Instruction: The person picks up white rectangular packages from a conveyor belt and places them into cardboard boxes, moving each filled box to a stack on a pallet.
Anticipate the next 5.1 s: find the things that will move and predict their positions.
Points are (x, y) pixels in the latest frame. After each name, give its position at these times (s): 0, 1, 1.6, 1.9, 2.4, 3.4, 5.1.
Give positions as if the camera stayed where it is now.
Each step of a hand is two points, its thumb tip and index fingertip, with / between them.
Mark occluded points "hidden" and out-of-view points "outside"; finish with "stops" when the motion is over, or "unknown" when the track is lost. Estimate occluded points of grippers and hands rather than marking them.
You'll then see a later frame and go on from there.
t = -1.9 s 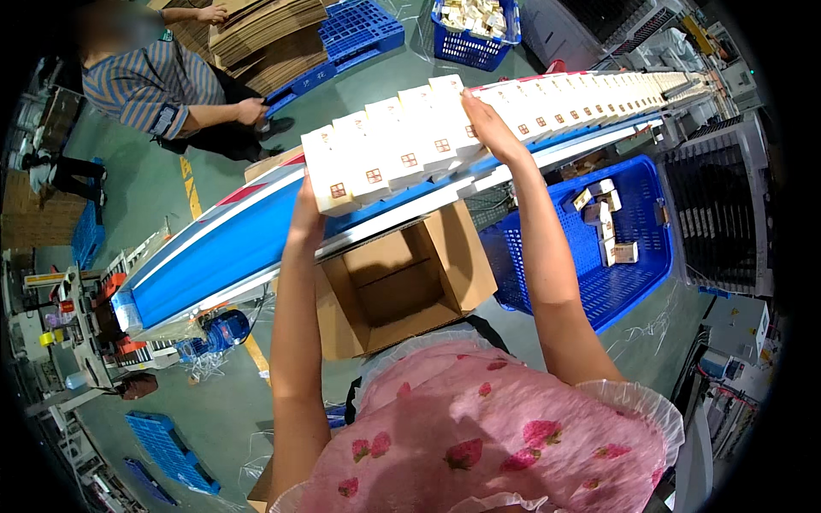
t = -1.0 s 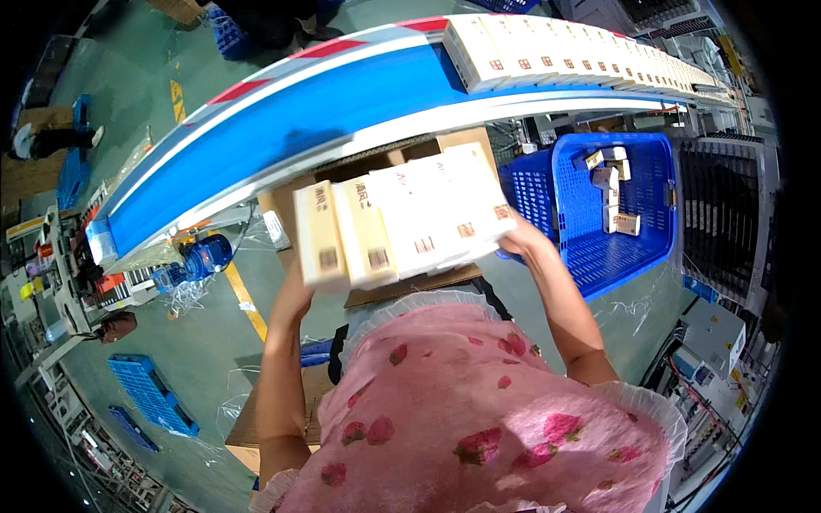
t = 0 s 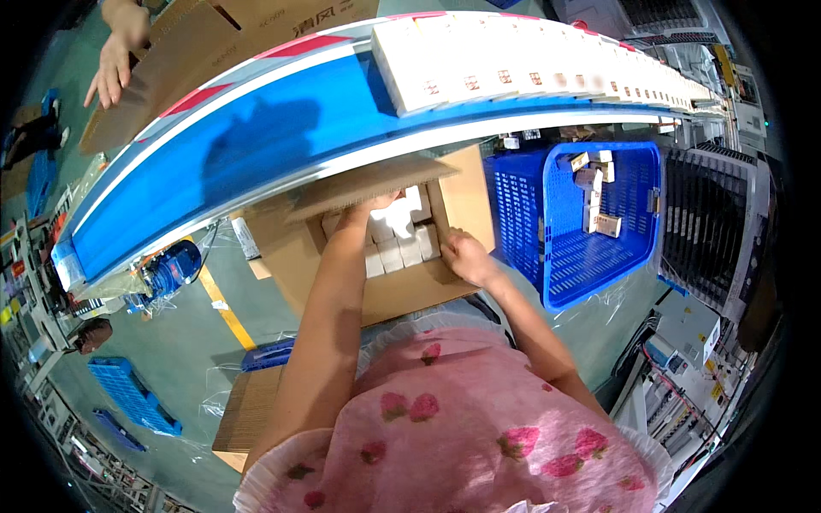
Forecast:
brown cardboard box: (385, 250) (376, 231) stops
bunch of white tissue packs: (462, 62) (340, 79) (477, 49) (401, 47) (394, 258) (386, 249) (387, 258)
left hand: (403, 184)/(391, 172) (269, 103)/(267, 94) (418, 58)/(413, 45) (332, 69)/(333, 69) (290, 301)/(290, 276) (340, 216)/(337, 209) (334, 146)/(343, 137)
right hand: (448, 247)/(453, 249) (440, 62)/(448, 60) (594, 38)/(568, 34) (524, 31)/(500, 24) (503, 211)/(480, 183) (403, 193)/(403, 182) (527, 78)/(530, 74)

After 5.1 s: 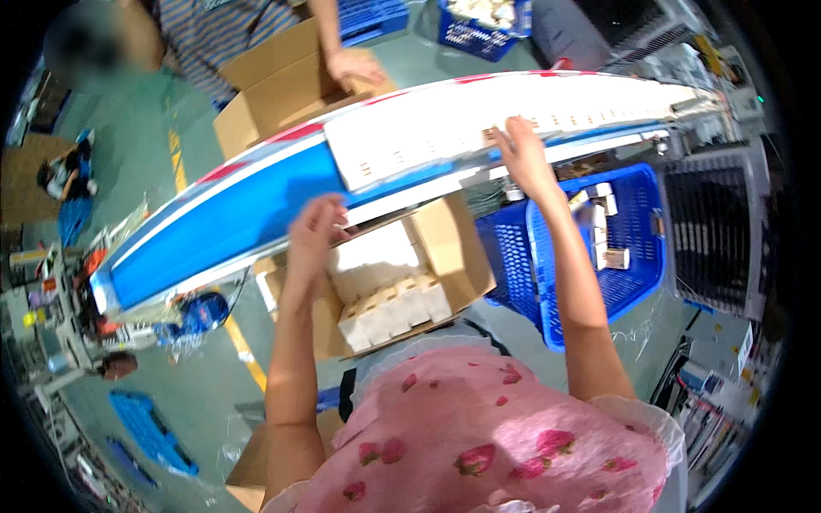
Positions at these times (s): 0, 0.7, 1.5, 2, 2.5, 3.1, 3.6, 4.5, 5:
bunch of white tissue packs: (410, 135) (509, 108) (411, 181) (390, 287) (388, 282) (383, 290) (404, 316) hidden hidden
left hand: (338, 209)/(347, 202) (443, 122)/(438, 107) (287, 240)/(296, 218) (340, 295)/(342, 305) (374, 267)/(367, 243) (360, 280)/(358, 259) (377, 300)/(371, 287) (299, 293)/(297, 285) (398, 232)/(391, 211)
right hand: (498, 136)/(501, 131) (564, 84)/(575, 90) (527, 154)/(506, 130) (426, 250)/(429, 258) (401, 276)/(408, 270) (404, 231)/(414, 230) (468, 337)/(461, 334) (401, 309)/(406, 310) (436, 324)/(425, 334)

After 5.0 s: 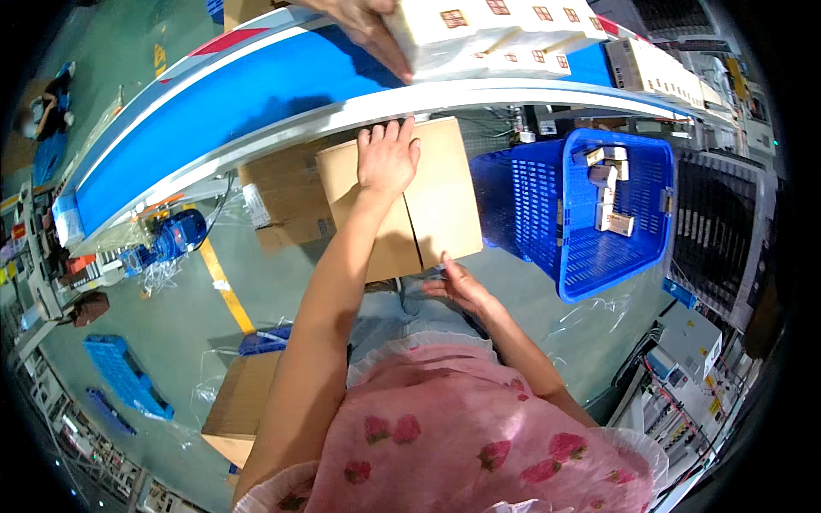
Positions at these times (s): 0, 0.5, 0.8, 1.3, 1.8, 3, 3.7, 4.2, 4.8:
brown cardboard box: (404, 203) (356, 230) (358, 234) (226, 322) (118, 256) (71, 222) hidden hidden hidden
brown cardboard box: hidden hidden hidden hidden hidden hidden (296, 445) (317, 456) (291, 509)
left hand: (418, 143)/(412, 119) (296, 249)/(282, 249) (276, 237)/(290, 230) (178, 331)/(190, 321) (75, 257)/(79, 261) (97, 233)/(100, 231) (140, 272)/(139, 271) (228, 290)/(224, 282) (312, 333)/(314, 327)
right hand: (446, 253)/(430, 265) (386, 215)/(400, 194) (402, 174)/(389, 188) (229, 277)/(228, 291) (145, 232)/(142, 235) (111, 238)/(113, 238) (269, 401)/(274, 396) (274, 417)/(273, 417) outside

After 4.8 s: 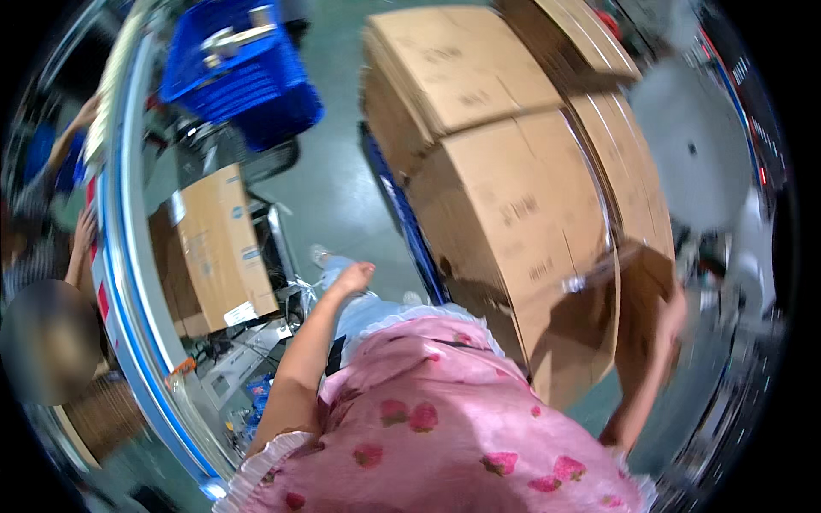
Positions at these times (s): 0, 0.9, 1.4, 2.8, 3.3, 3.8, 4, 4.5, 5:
brown cardboard box: (641, 314) (102, 205) (100, 195) (158, 201) (154, 206) (179, 241) (201, 278) (177, 239) (183, 206)
left hand: (373, 269)/(374, 269) (158, 265)/(151, 268) (158, 239)/(121, 250) (247, 158)/(257, 178) (195, 187)/(207, 205) (225, 242)/(212, 248) (273, 336)/(269, 355) (259, 310)/(251, 287) (212, 267)/(223, 271)
right hand: (661, 296)/(669, 279) (127, 109)/(105, 106) (142, 191)/(145, 180) (121, 210)/(127, 199) (122, 208)/(122, 198) (155, 148)/(162, 145) (195, 196)/(200, 190) (186, 174)/(174, 186) (244, 145)/(245, 154)

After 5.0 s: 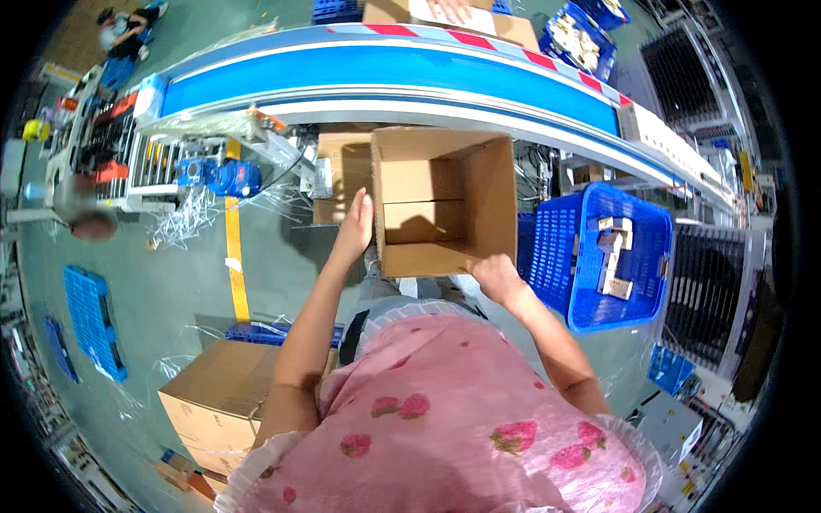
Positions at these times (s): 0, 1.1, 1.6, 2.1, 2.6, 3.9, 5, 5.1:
brown cardboard box: (443, 203) (407, 174) (399, 152) (390, 171) (427, 180) (416, 196) (430, 190) (430, 190)
bunch of white tissue packs: (648, 131) (648, 131) (648, 131) (648, 131) (648, 131) (648, 131) (489, 68) (483, 67)
left hand: (367, 198)/(364, 193) (364, 196)/(357, 180) (347, 178)/(344, 165) (323, 220)/(298, 188) (388, 232)/(372, 212) (381, 230)/(362, 222) (438, 73)/(419, 55) (439, 71)/(419, 53)
right hand: (481, 275)/(473, 270) (451, 216)/(453, 212) (437, 202)/(439, 199) (439, 215)/(443, 212) (490, 225)/(495, 224) (476, 218)/(472, 207) (535, 85)/(540, 95) (527, 84)/(533, 94)

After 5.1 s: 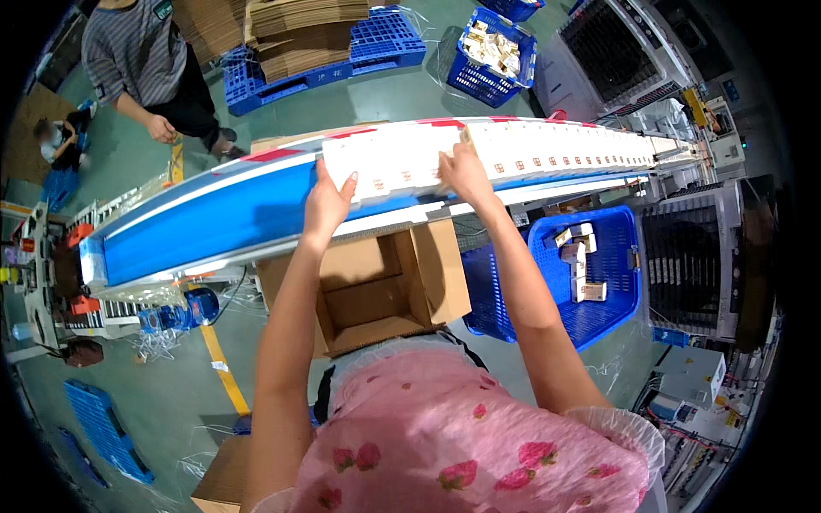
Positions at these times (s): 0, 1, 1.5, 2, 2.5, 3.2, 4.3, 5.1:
brown cardboard box: (372, 287) (372, 287) (372, 287) (372, 307) (376, 295) stops
bunch of white tissue packs: (389, 160) (438, 150) (386, 279) (372, 304) (372, 304) (372, 304) (372, 304) hidden
bunch of white tissue packs: hidden (535, 145) (535, 145) (535, 145) (535, 145) (402, 169) (388, 156) (385, 315)
left hand: (346, 175)/(322, 159) (366, 159)/(365, 159) (283, 303)/(285, 286) (332, 276)/(334, 273) (365, 277)/(376, 270) (403, 151)/(391, 138) (310, 197)/(313, 183) (349, 282)/(344, 284)
right hand: (445, 153)/(455, 160) (503, 125)/(485, 128) (459, 241)/(451, 226) (444, 293)/(444, 301) (501, 246)/(501, 248) (486, 134)/(499, 131) (504, 130)/(480, 132) (415, 270)/(412, 265)

